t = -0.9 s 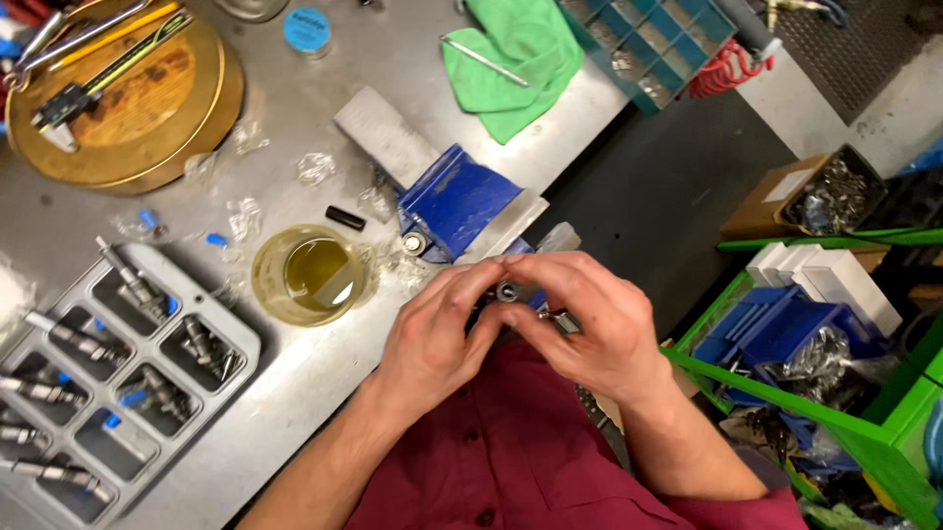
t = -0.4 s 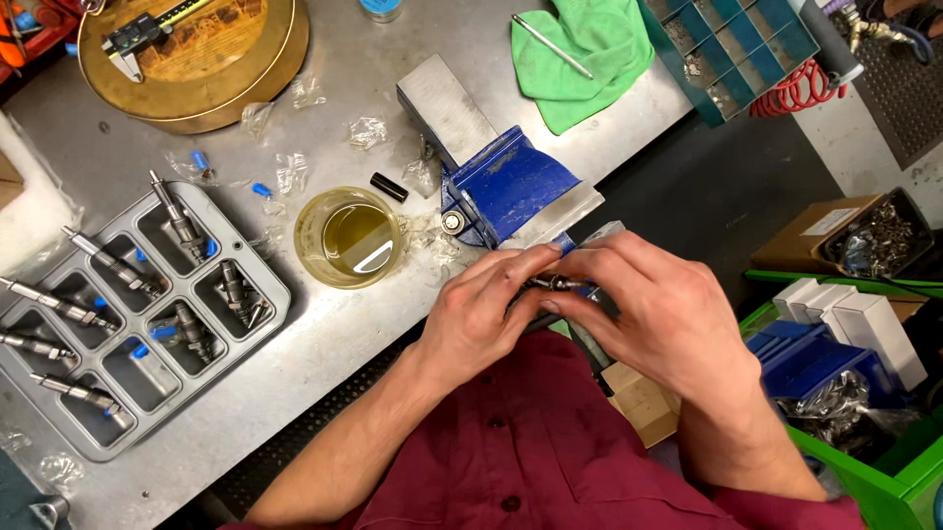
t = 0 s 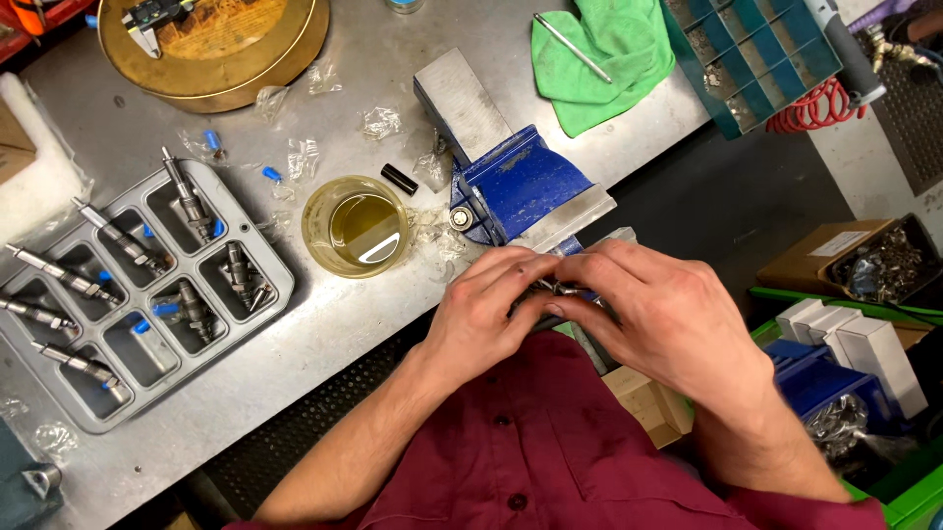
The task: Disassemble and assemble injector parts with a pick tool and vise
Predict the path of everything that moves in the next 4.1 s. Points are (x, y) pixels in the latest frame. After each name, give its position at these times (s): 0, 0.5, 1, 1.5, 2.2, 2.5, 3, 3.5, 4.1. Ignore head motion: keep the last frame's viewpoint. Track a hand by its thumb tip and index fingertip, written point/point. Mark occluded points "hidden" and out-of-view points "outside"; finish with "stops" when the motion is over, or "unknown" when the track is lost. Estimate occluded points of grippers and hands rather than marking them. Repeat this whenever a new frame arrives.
dark steel injector body: (542, 287) (543, 282) (546, 286) (542, 283) (542, 281) (547, 288) (529, 284) (534, 283) (617, 282)
small steel injector nozzle: (567, 290) (571, 284) (569, 289) (568, 292) (568, 286) (567, 287) (566, 288) (574, 287) (635, 134)
left hand: (552, 290)/(555, 260) (549, 294)/(553, 266) (544, 294)/(547, 281) (550, 299)/(554, 247) (549, 297)/(558, 251) (542, 288)/(557, 264) (548, 303)/(553, 252) (557, 301)/(558, 262) (617, 286)/(630, 267)
right hand: (552, 303)/(559, 268) (545, 302)/(579, 275) (550, 315)/(551, 268) (553, 303)/(573, 282) (549, 300)/(579, 284) (553, 305)/(561, 270) (538, 296)/(585, 285) (545, 296)/(577, 278) (621, 136)/(623, 117)

